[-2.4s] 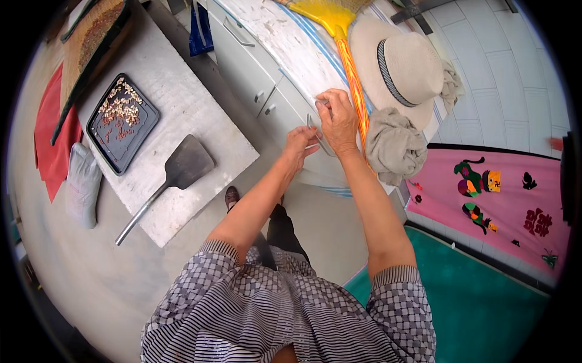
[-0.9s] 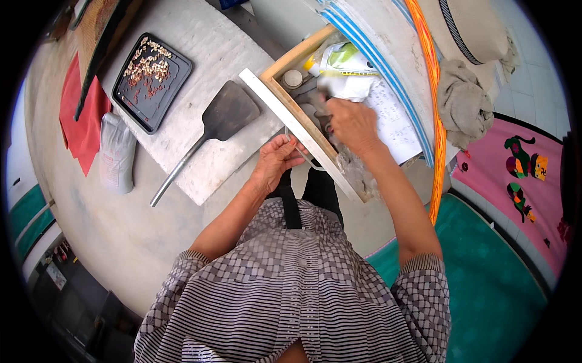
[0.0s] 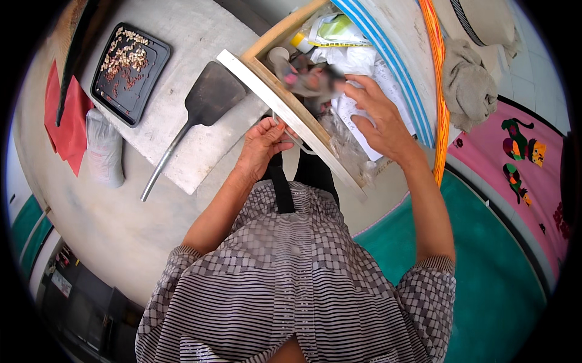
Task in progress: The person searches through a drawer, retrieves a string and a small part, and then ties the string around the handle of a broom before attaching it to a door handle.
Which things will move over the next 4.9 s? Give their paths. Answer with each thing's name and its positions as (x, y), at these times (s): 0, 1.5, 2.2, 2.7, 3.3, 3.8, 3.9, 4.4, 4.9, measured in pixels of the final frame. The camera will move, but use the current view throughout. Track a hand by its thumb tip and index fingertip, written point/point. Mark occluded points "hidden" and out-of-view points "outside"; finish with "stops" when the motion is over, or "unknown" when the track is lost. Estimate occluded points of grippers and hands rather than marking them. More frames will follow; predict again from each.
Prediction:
white wooden drawer with cloth and bags: (314, 104) (322, 92) (325, 84) (318, 77) (318, 77) (318, 77) (313, 74) (319, 75) (318, 83)
white handwritten paper sheet: (366, 118) (397, 85) hidden hidden hidden (376, 73) (372, 73) (364, 78) (353, 76)
crumpled clear plastic bag: (346, 145) (372, 92) (362, 87) (353, 82) (347, 74) (351, 75) (347, 77) (324, 82) (334, 89)
plastic bag with dark brown contents: hidden (346, 117) (346, 117) (341, 109) (344, 107) (337, 107) (337, 107) hidden hidden
left hand: (282, 121)/(288, 126) (278, 112)/(283, 117) (273, 109)/(276, 113) (356, 148)/(368, 142) (343, 124)/(352, 122) (303, 132)/(315, 119) (290, 131)/(288, 109) (314, 121)/(290, 80) (316, 114)/(322, 102)
right hand: (359, 118)/(340, 90) (388, 88)/(380, 76) (373, 82)/(363, 68) (362, 77)/(352, 61) (351, 68)/(338, 50) (358, 75)/(350, 56) (356, 77)/(348, 58) (343, 96)/(334, 78) (351, 95)/(339, 69)

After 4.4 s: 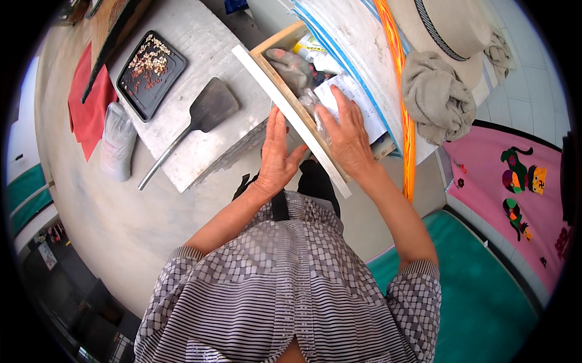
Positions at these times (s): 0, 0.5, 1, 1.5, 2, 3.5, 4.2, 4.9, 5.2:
white wooden drawer with cloth and bags: (314, 104) (311, 111) (306, 115) (306, 115) (306, 115) (306, 115) (306, 115) (306, 115) (326, 94)
white handwritten paper sheet: (353, 107) (343, 105) (322, 110) (328, 104) (328, 113) (362, 106) stops
crumpled clear plastic bag: (314, 107) (324, 116) (313, 126) (316, 123) (314, 122) (314, 122) (314, 122) (314, 122) hidden
bundle of white string: hidden hidden hidden hidden (358, 160) (244, 136) (239, 155) (209, 150) hidden
left hand: (305, 146)/(286, 105) (307, 139)/(313, 128) (338, 169)/(342, 166) (338, 162)/(343, 156) (347, 169)/(350, 164) (229, 134)/(235, 138) (214, 157)/(233, 162) (204, 144)/(209, 144) (193, 148)/(187, 138)
right hand: (333, 125)/(326, 107) (341, 124)/(332, 99) (329, 123)/(313, 104) (327, 120)/(313, 101) (334, 110)/(329, 96) (364, 132)/(359, 126) (254, 154)/(251, 149) (295, 141)/(294, 130) (327, 133)/(324, 117)

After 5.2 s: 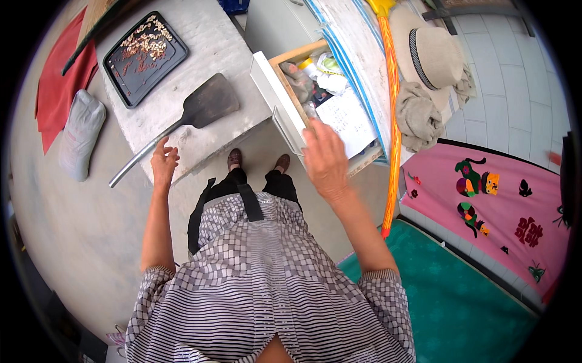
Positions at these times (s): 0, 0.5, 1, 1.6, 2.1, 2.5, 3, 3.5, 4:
white wooden drawer with cloth and bags: (314, 109) (323, 95) (337, 84) (328, 82) stops
white handwritten paper sheet: (347, 121) (360, 115) hidden hidden hidden hidden hidden hidden hidden
left hand: (175, 149)/(169, 138) (179, 156)/(178, 150) (199, 152)/(198, 147) (258, 22)/(257, 22) outside (203, 22)/(206, 25) (167, 30)/(169, 31) (192, 6)/outside outside
right hand: (312, 145)/(312, 130) (335, 124)/(331, 109) (353, 87)/(355, 60) (297, 6)/outside (301, 6)/outside stops

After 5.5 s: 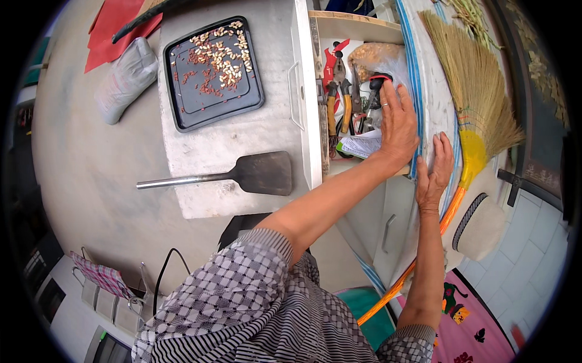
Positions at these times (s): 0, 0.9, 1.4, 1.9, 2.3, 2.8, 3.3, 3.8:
large clear plastic bag: (397, 73) (386, 58) (380, 79) stops
green and white seed packet: (360, 143) (369, 142) (356, 144) (358, 137) (345, 144) (342, 135) (343, 132) (346, 136)
seed packet with pink picture: (382, 89) (396, 92) stops
left hand: (403, 121)/(399, 88) (349, 63)/(366, 49) (366, 134)/(369, 132) (358, 118)/(364, 118) (364, 130)/(382, 136) (342, 112)/(366, 117) (342, 112)/(369, 117) (353, 124)/(377, 122)

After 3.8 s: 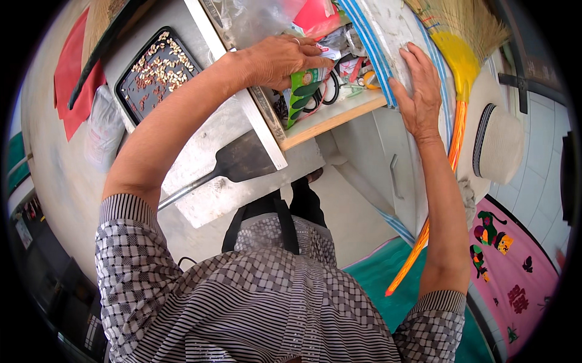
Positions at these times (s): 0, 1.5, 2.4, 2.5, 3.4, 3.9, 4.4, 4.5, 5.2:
green and white seed packet: (305, 89) (316, 85) (286, 33) (288, 34) (285, 44) stops
left hand: (306, 74)/(331, 61) (302, 62)/(305, 49) (271, 5)/outside (283, 5)/outside (317, 55)/(321, 53) (319, 71)/(341, 71) (325, 68)/(329, 62) (332, 65)/(337, 59) (354, 72)/(355, 74)

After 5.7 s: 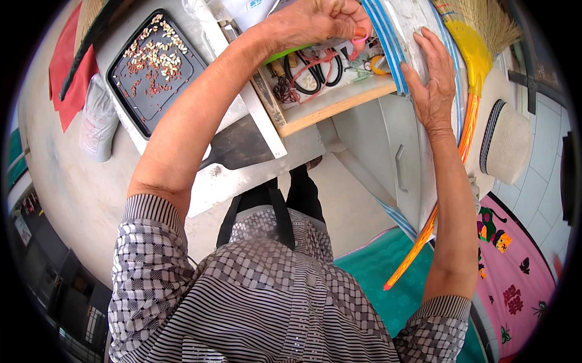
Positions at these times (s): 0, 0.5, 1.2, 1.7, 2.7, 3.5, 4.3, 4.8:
folded grayish paper: hidden hidden hidden (364, 29) (364, 29) hidden (369, 44) (374, 26)
left hand: (370, 33)/(368, 40) (341, 27)/(335, 24) (340, 16)/(339, 21) (332, 15)/(329, 21) (331, 27)/(328, 31) (401, 46)/(421, 46) (336, 36)/(338, 35) (360, 16)/(359, 22)

